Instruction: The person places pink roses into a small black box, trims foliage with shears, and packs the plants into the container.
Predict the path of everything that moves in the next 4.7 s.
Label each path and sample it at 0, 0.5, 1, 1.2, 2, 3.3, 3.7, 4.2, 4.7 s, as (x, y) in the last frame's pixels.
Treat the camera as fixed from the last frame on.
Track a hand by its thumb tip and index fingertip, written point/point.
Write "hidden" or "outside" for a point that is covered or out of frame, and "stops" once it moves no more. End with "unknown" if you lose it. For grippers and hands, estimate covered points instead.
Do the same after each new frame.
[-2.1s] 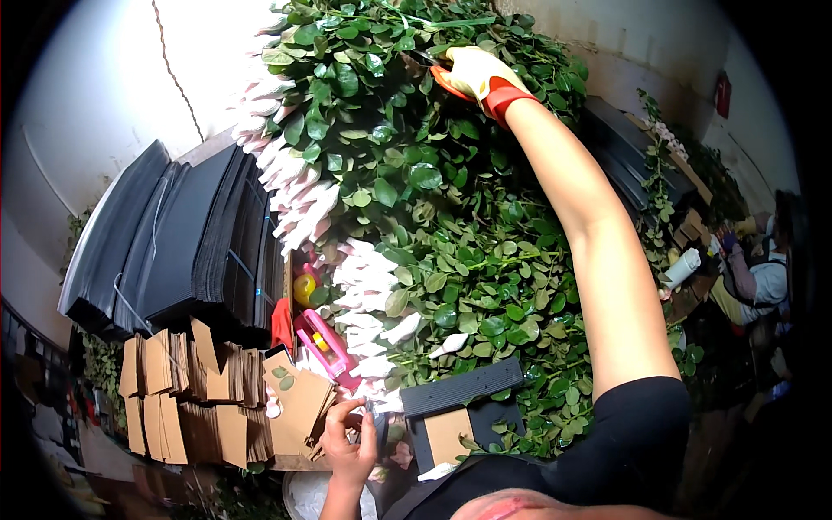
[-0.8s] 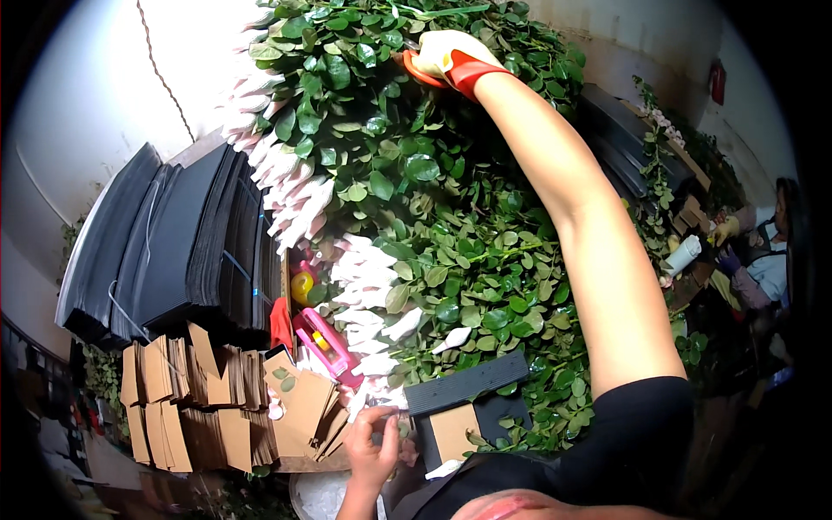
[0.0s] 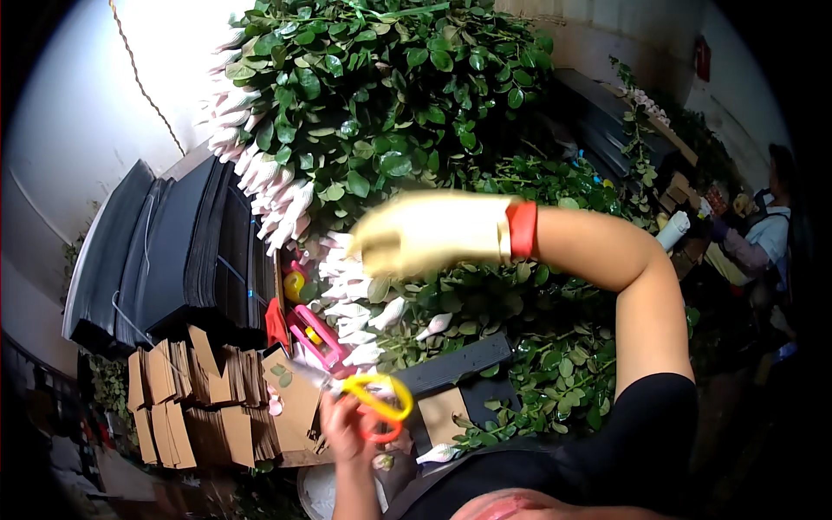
scissors with orange and yellow handles: (359, 395) (318, 446) (350, 455) (344, 428) (335, 430) stops
long-stemmed rose with netted bud: hidden hidden (373, 31) (364, 49) (478, 324) (513, 404) (511, 414) stops
long-stemmed rose with netted bud: hidden hidden hidden hidden hidden hidden hidden (451, 249) (468, 296)
left hand: (348, 399)/(339, 373) (313, 445)/(308, 440) (346, 457)/(333, 425) (335, 428)/(320, 402) (453, 446)/(451, 426) (450, 456)/(409, 401) (443, 451)/(445, 431) (446, 442)/(447, 431) (447, 443)/(448, 435)
right hand: (375, 264)/(353, 248) (418, 29)/(430, 23) (452, 55)/(446, 44) (455, 48)/(447, 35) (552, 277)/(539, 254) (548, 386)/(559, 390) (549, 325)/(537, 306) (525, 239)/(512, 229) (445, 28)/outside

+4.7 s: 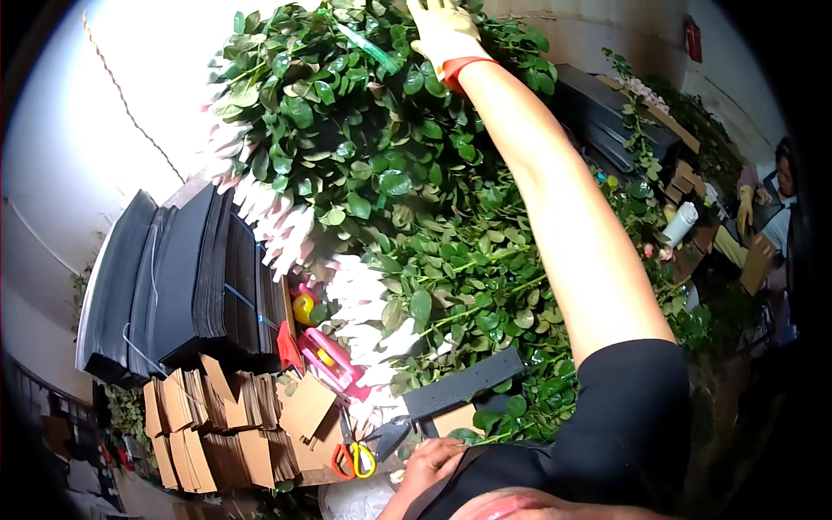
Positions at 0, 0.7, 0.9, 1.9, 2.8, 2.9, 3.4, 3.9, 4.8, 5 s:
long-stemmed rose with netted bud: hidden hidden (476, 277) (513, 255) (520, 396) (520, 396) (525, 394) (525, 394) hidden hidden
long-stemmed rose with netted bud: hidden hidden hidden hidden hidden hidden hidden (542, 286) (511, 403) (511, 403)
left hand: (462, 456)/(462, 448) (463, 453)/(463, 445) (459, 454)/(459, 446) (461, 450)/(460, 442) (463, 453)/(413, 411) (460, 454)/(420, 412) (455, 450)/(448, 425) (459, 437)/(456, 422) (314, 327)/(305, 320) (303, 323)/(300, 325)
right hand: (429, 34)/(419, 3) (579, 227)/(564, 206) (544, 264)/(536, 249) (598, 242)/(584, 217) (599, 371)/(575, 370) (595, 374)/(574, 373) (582, 317)/(568, 286) (627, 289)/(610, 269) (583, 347)/(574, 314) (573, 364)/(564, 334)

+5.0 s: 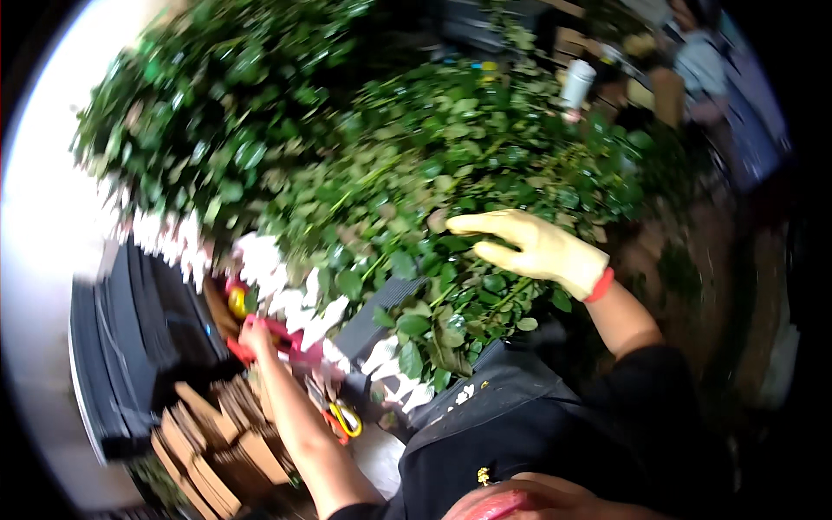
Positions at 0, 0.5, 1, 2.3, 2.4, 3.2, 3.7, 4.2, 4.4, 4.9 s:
long-stemmed rose with netted bud: hidden hidden hidden hidden hidden (161, 86) (235, 150) (312, 190) (345, 216) hidden
left hand: (253, 316)/(251, 319) (218, 302)/(203, 291) (262, 281)/(250, 262) (387, 247)/(362, 198) (309, 221)/(283, 185) (98, 138)/(98, 110) (183, 241)/(180, 236) (293, 309)/(285, 312) (286, 314)/(280, 311) (319, 254)/(301, 227)
right hand: (480, 253)/(456, 226) (466, 273)/(438, 244) (480, 253)/(463, 210) (607, 117)/(602, 122) (626, 105)/(621, 114) (625, 54)/(619, 64) (484, 30)/(473, 26) (224, 56)/(195, 35) (222, 44)/(198, 18) (338, 99)/(326, 106)

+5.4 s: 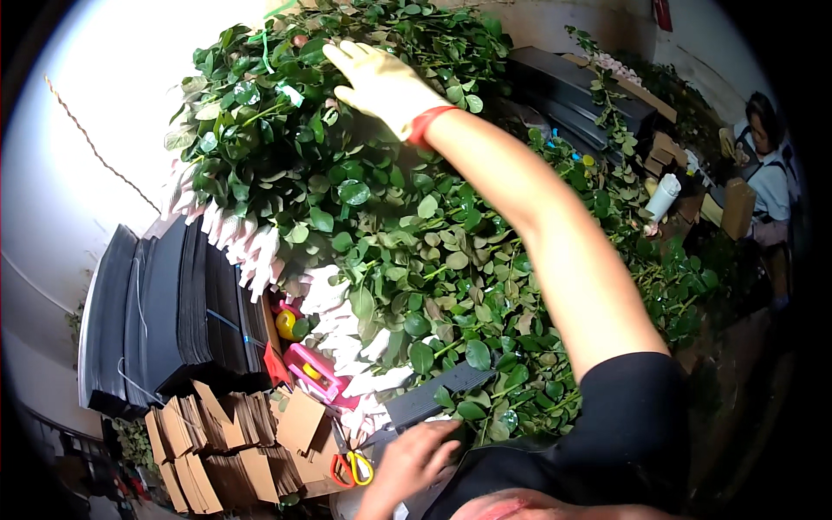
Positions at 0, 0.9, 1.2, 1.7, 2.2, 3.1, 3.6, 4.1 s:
pink rose with leafy stem: hidden hidden hidden (364, 87) (405, 126) (480, 402) (468, 391) (470, 392)
left hand: (456, 446)/(454, 425) (445, 429)/(439, 410) (444, 425)/(438, 414) (448, 429)/(441, 425) (445, 423)/(440, 417) (449, 414)/(434, 403) (442, 425)/(430, 421) (431, 418)/(430, 425)
right hand: (345, 89)/(337, 55) (480, 216)/(449, 211) (463, 170)/(445, 150) (439, 93)/(435, 85) (602, 158)/(593, 134) (496, 426)/(497, 410) (481, 398)/(484, 379) (485, 399)/(491, 387)

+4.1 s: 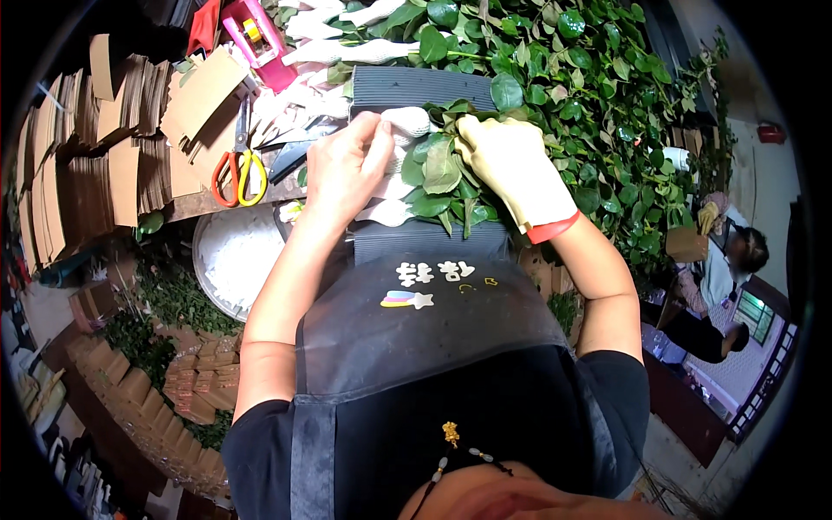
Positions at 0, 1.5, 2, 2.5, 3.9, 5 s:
white foam net sleeve: (406, 122) (365, 137) (265, 190) hidden hidden hidden
left hand: (391, 127)/(380, 139) (365, 136)/(356, 146) (283, 174)/(276, 189) (373, 162)/(364, 174) (306, 168)/(303, 182) (267, 262)/(249, 247)
right hand: (459, 144)/(473, 135) (453, 139)/(463, 130) (479, 153)/(469, 122) (501, 142)/(500, 94) (445, 182)/(449, 175) (431, 210)/(433, 206)

